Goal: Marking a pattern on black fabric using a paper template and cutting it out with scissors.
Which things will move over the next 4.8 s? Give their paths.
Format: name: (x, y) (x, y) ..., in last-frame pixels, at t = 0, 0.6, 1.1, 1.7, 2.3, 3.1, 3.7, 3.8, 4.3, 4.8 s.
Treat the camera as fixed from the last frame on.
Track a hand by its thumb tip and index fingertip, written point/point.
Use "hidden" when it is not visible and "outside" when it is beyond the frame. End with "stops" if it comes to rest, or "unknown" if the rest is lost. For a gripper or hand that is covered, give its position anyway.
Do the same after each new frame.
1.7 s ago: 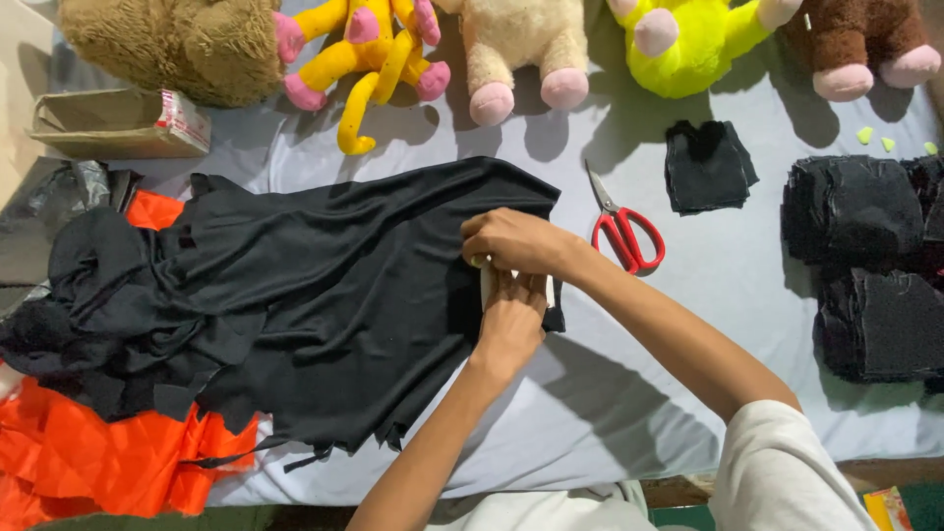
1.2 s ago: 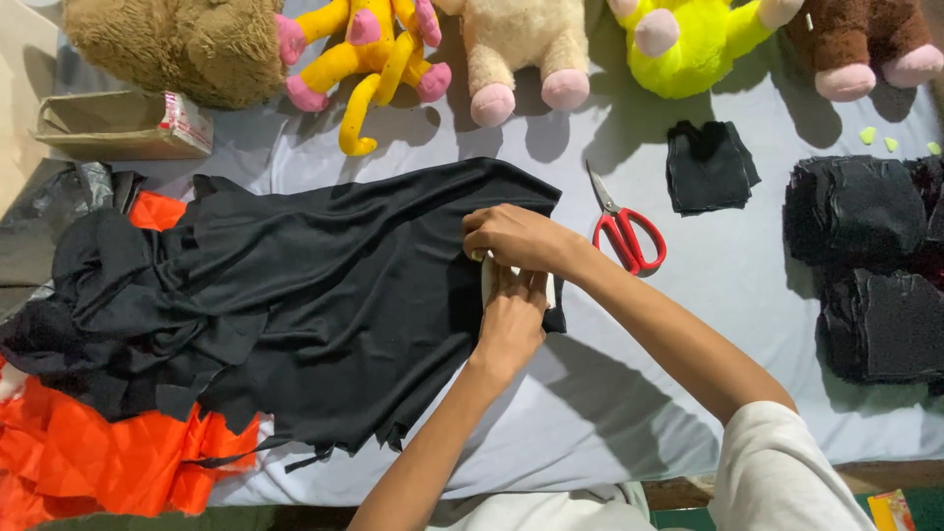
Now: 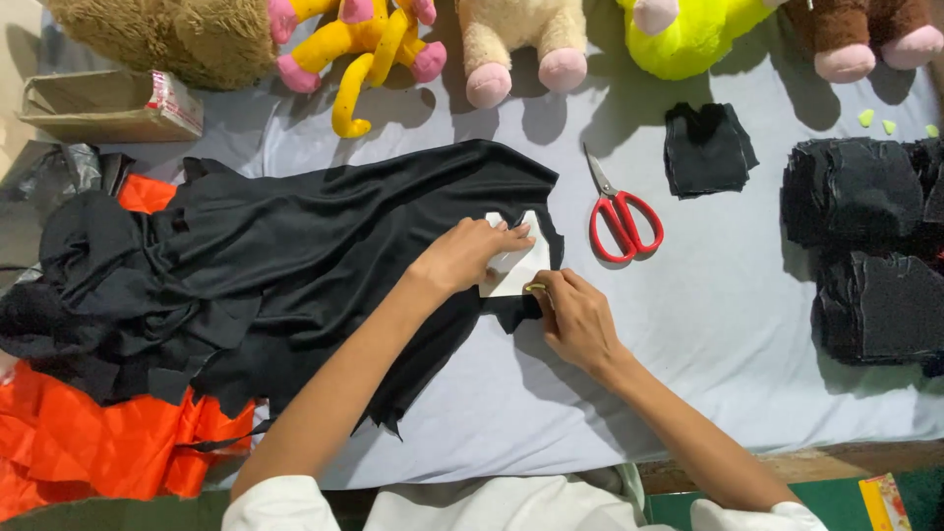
yellow tailor's chalk: (534, 288) (482, 285) (479, 284) (478, 290) (479, 296) (483, 296) (523, 295) (509, 296) (596, 209) (602, 172)
left hand: (481, 274)/(528, 241) (495, 245)/(530, 239) (485, 257)/(528, 240) (481, 263)/(527, 241) (479, 269)/(527, 245) (472, 271)/(530, 241) (484, 293)/(524, 240) (483, 292)/(523, 239) (485, 302)/(529, 244) (506, 266)/(508, 216)
right hand: (537, 288)/(533, 288) (487, 280)/(484, 280) (485, 279)/(482, 283) (481, 283)/(482, 289) (480, 292)/(479, 298) (486, 292)/(483, 297) (527, 287)/(522, 290) (512, 288)/(508, 295) (603, 210)/(608, 205) (608, 130)/(618, 132)

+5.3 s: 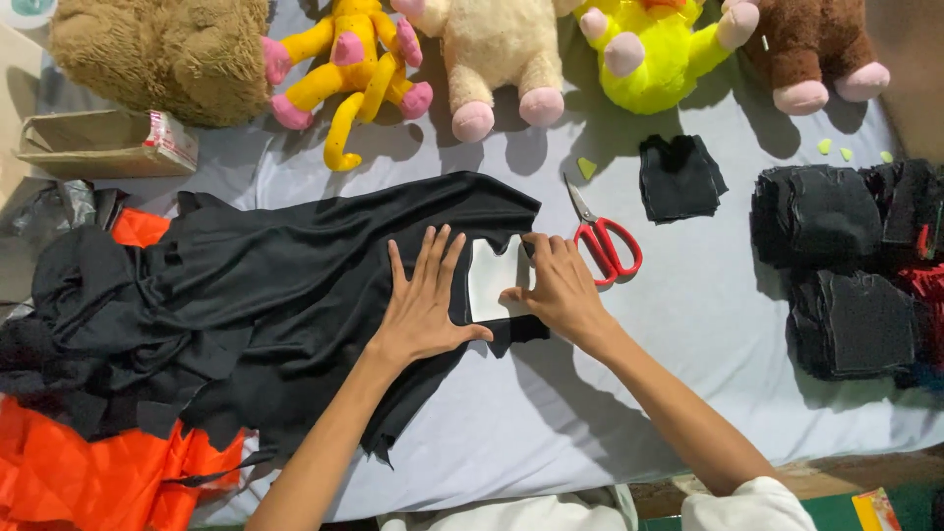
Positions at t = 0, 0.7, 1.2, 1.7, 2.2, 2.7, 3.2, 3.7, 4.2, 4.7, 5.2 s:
white paper template: (497, 280) (492, 170) stops
red-handled scissors: (597, 233) (597, 233) (597, 233) (586, 236) (586, 269) (566, 319) (563, 284) (568, 271) (563, 272) (588, 296) (564, 347)
left hand: (496, 342)/(463, 236) (499, 355)/(461, 251) (498, 358)/(462, 252) (482, 356)/(486, 352) (461, 345)/(475, 349) (450, 342)/(453, 373) (449, 318)/(470, 321) (504, 343)/(518, 342) (496, 289)/(501, 291) (494, 293)/(506, 300) (505, 294)/(492, 321)
right hand: (507, 296)/(528, 240) (508, 151)/(520, 145) (529, 185)/(528, 166) (588, 252)/(602, 216) (571, 280)/(563, 245) (538, 304)/(552, 298) (520, 281)/(551, 259) (529, 262)/(561, 257) (524, 264)/(551, 247) (559, 281)/(562, 272) (553, 344)/(524, 331)

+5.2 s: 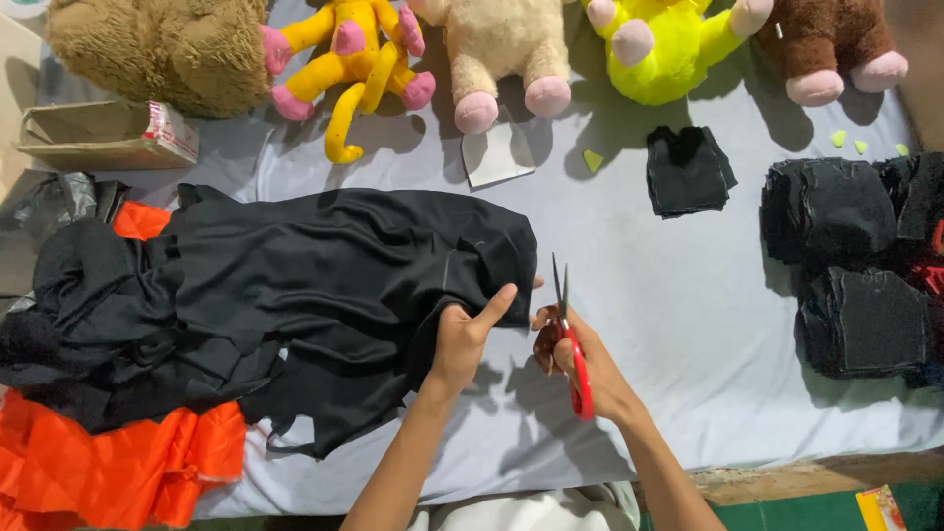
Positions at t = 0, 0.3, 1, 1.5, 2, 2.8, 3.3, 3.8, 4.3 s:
red-handled scissors: (571, 347) (559, 349) (549, 348) (549, 350) (547, 350) (548, 343) (547, 337) stops
left hand: (510, 290)/(496, 317) (535, 302)/(511, 344) (526, 317)/(505, 344) (523, 325)/(509, 360) (520, 326)/(508, 375) (527, 321)/(509, 370) (530, 321)/(508, 370) (528, 322)/(506, 370) (531, 323)/(505, 355)
right hand: (558, 342)/(529, 327) (544, 353)/(513, 338) (535, 348)/(511, 351) (534, 341)/(501, 346) (531, 346)/(503, 357) (530, 332)/(508, 361) (528, 317)/(516, 350) (527, 320)/(525, 350) (528, 318)/(524, 345)

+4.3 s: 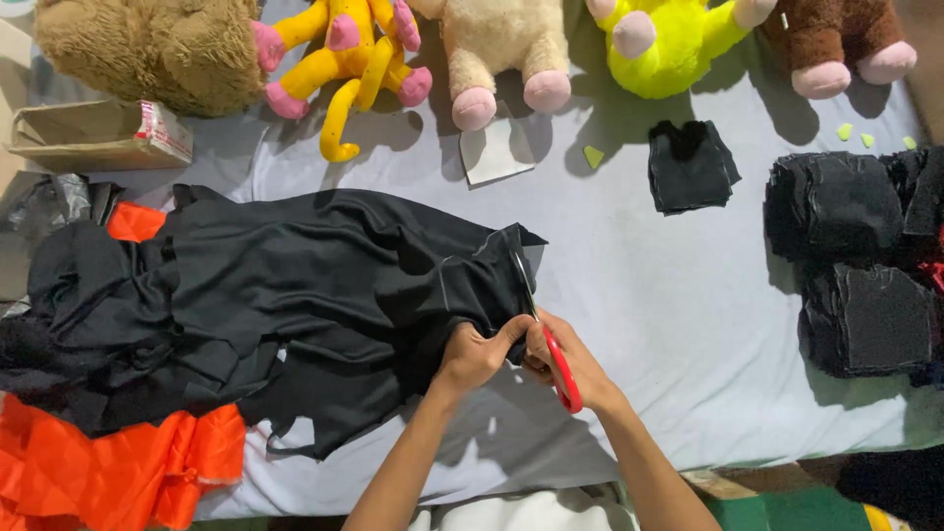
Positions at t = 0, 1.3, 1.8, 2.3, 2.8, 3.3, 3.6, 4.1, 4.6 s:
red-handled scissors: (546, 336) (549, 336) (541, 335) (540, 338) (542, 337) (543, 338) (543, 337) (543, 337) (541, 293)
left hand: (529, 323)/(504, 354) (497, 289)/(492, 345) (512, 281)/(498, 326) (525, 292)/(507, 319) (530, 298)/(507, 317) (524, 307)/(502, 319) (540, 295)/(509, 316) (540, 302)/(512, 326) (529, 255)/(505, 279)
right hand: (526, 319)/(522, 346) (528, 315)/(526, 341) (523, 319)/(524, 347) (519, 323)/(522, 350) (519, 324)/(520, 352) (521, 322)/(521, 350) (521, 324)/(523, 349) (521, 321)/(523, 348) (514, 281)/(524, 305)

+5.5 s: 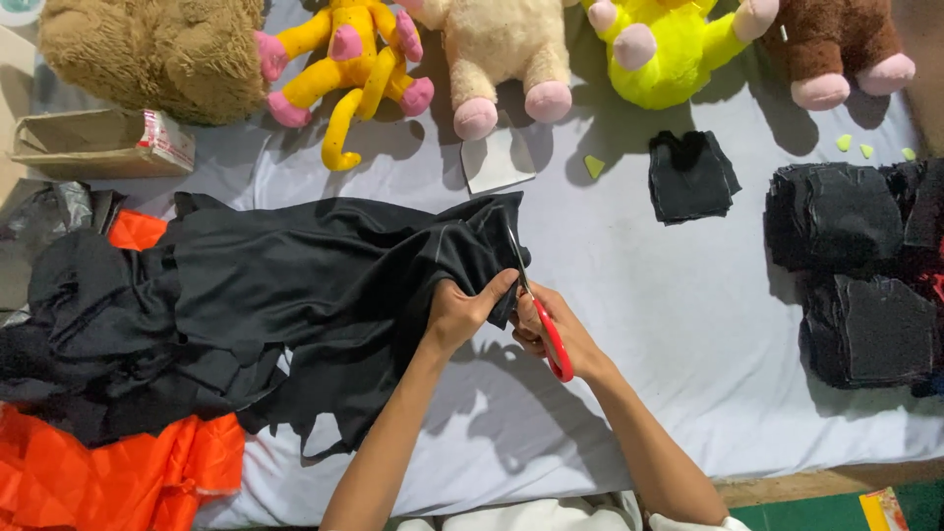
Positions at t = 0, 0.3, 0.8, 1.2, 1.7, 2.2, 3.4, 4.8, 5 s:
left hand: (528, 270)/(501, 295) (520, 281)/(496, 303) (523, 284)/(497, 301) (521, 288)/(495, 306) (523, 289)/(497, 307) (533, 291)/(504, 312) (525, 304)/(495, 318) (535, 309)/(500, 320) (532, 310)/(497, 319)

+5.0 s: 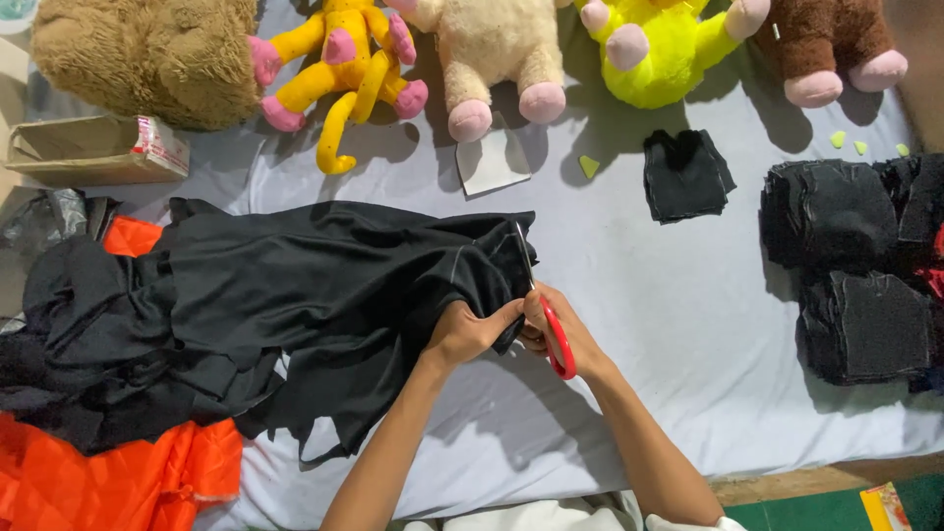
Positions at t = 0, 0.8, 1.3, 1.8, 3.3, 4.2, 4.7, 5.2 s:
left hand: (528, 311)/(493, 321) (527, 315)/(493, 324) (524, 304)/(497, 316) (507, 273)/(492, 274) (510, 286)/(497, 292) (503, 278)/(491, 279) (507, 276)/(496, 287) (503, 279)/(486, 278)
right hand: (527, 285)/(510, 314) (529, 286)/(507, 312) (525, 290)/(516, 314) (515, 295)/(511, 319) (507, 294)/(509, 322) (515, 293)/(521, 314) (503, 297)/(513, 320) (512, 301)/(518, 328)

